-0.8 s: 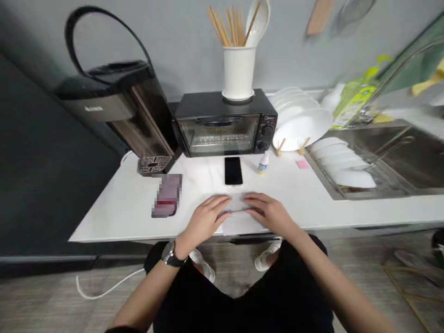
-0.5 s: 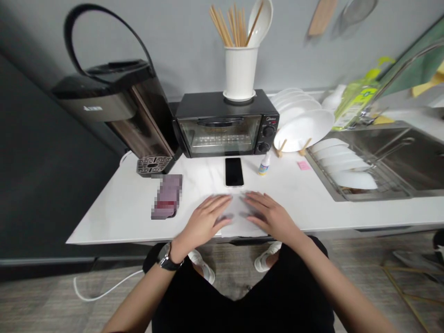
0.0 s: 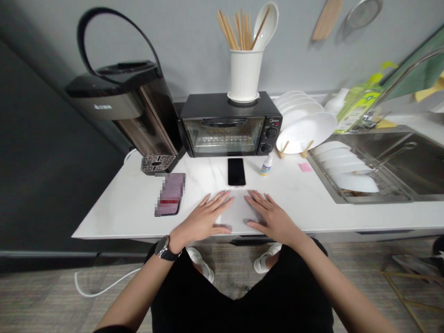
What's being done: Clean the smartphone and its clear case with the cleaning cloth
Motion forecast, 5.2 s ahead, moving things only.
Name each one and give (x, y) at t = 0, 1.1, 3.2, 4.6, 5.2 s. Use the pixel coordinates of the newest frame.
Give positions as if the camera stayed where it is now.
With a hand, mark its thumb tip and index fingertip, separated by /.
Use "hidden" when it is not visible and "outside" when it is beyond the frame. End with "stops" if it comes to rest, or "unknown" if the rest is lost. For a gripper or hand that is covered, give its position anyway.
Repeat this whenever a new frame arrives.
small white spray bottle: (267, 165) (267, 165) (300, 189) (268, 199) (251, 204)
left hand: (230, 231)/(234, 200) (236, 218)/(238, 192) (281, 171)/(278, 170) (239, 217)/(238, 194) (223, 204)/(226, 185)
right hand: (255, 225)/(252, 199) (254, 202)/(253, 182) (301, 190)/(295, 184) (271, 205)/(266, 188) (254, 211)/(243, 203)

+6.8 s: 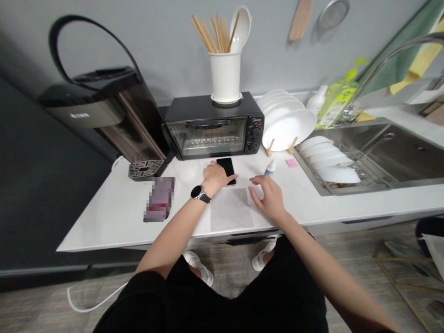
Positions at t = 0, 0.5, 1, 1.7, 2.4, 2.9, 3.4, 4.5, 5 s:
black smartphone: (226, 170) (226, 167) (230, 168) (230, 170) (223, 162) (227, 161) (225, 160) (228, 170) (229, 172)
clear phone case: (226, 171) (226, 167) (229, 169) (229, 171) (224, 162) (227, 162) (226, 162) (236, 170) (235, 171)
left hand: (235, 175)/(219, 170) (224, 176)/(225, 160) (227, 176)/(232, 159) (227, 179)/(232, 161) (223, 173)/(221, 151) (227, 174)/(222, 149) (228, 170)/(224, 150) (230, 181)/(228, 163) (231, 175)/(230, 161)
right hand: (257, 191)/(255, 179) (236, 164)/(235, 155) (244, 159)/(238, 164) (245, 157)/(239, 164) (239, 160)/(234, 160) (243, 160)/(236, 161) (240, 160)/(236, 160) (249, 161)/(245, 166) (246, 162)/(241, 165)

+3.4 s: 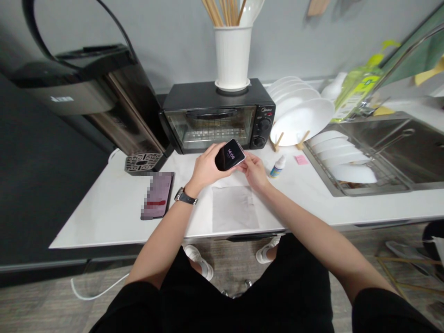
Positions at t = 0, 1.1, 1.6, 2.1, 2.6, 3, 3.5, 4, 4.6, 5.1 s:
gray cleaning cloth: (234, 208) (234, 208) (234, 208) (234, 208) (262, 192) (245, 196) (216, 210) (248, 195) (216, 209) (251, 195)
black smartphone: (229, 155) (232, 166) (233, 169) (227, 170) stops
clear phone case: (230, 157) (241, 167) (240, 168) (220, 192) (235, 201) (223, 202) (226, 204) (227, 202) (231, 204) (234, 201)
left hand: (234, 167)/(230, 144) (235, 179)/(233, 159) (236, 172)/(235, 156) (218, 210)/(209, 186) (229, 219)/(221, 188) (222, 217)/(214, 189) (220, 218)/(211, 190) (224, 218)/(214, 187) (222, 217)/(217, 188) (227, 218)/(222, 188)
right hand: (247, 156)/(242, 156) (258, 158)/(252, 163) (255, 158)/(248, 162) (245, 191)/(241, 181) (266, 196)/(258, 189) (246, 208)/(237, 197) (216, 226)/(213, 216) (254, 198)/(250, 198) (217, 218)/(219, 219) (254, 197)/(258, 198)

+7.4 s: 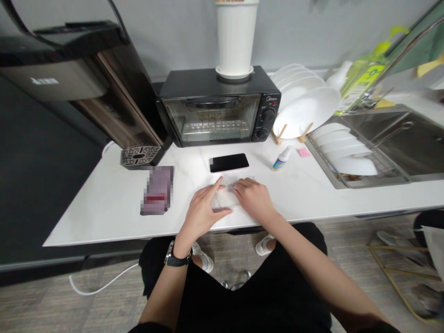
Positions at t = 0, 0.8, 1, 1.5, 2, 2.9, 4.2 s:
gray cleaning cloth: (233, 189) (255, 185) (239, 187) (236, 196) (247, 181) (255, 185) (223, 195)
right hand: (236, 192)/(237, 194) (262, 188)/(260, 189) (241, 189)/(240, 191) (247, 200)/(244, 203) (250, 186)/(249, 187) (262, 189)/(261, 191) (231, 196)/(231, 197)

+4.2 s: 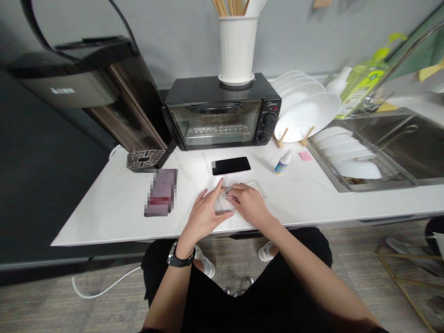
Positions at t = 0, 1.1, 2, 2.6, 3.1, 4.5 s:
gray cleaning cloth: (225, 197) (221, 201) (255, 188) (231, 204) (259, 192) (227, 196)
clear phone case: (240, 195) (241, 195) (241, 197) (236, 199) (241, 198) (227, 200)
left hand: (232, 212)/(223, 179) (232, 212)/(225, 181) (235, 212)/(233, 182) (232, 217)/(224, 185) (234, 214)/(231, 183) (230, 213)/(224, 183)
right hand: (234, 197)/(234, 199) (227, 203)/(227, 205) (260, 191)/(257, 193) (244, 207)/(243, 207) (268, 194)/(266, 195) (236, 198)/(235, 198)

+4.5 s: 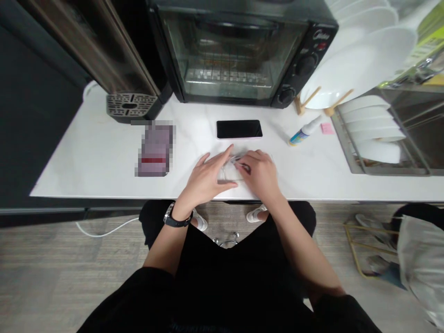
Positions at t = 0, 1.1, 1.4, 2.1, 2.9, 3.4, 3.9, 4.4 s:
gray cleaning cloth: (235, 164) (233, 171) (276, 162) (229, 171) (269, 158) (227, 173) (275, 165) (239, 166)
clear phone case: (237, 168) (256, 168) (251, 167) (254, 169) (251, 167) (252, 168) (256, 169) (251, 168)
right hand: (246, 166)/(243, 167) (242, 178)/(241, 180) (280, 168)/(278, 170) (237, 175)/(235, 176) (270, 164)/(268, 165) (234, 173)/(233, 173) (285, 170)/(281, 174) (250, 169)/(247, 170)

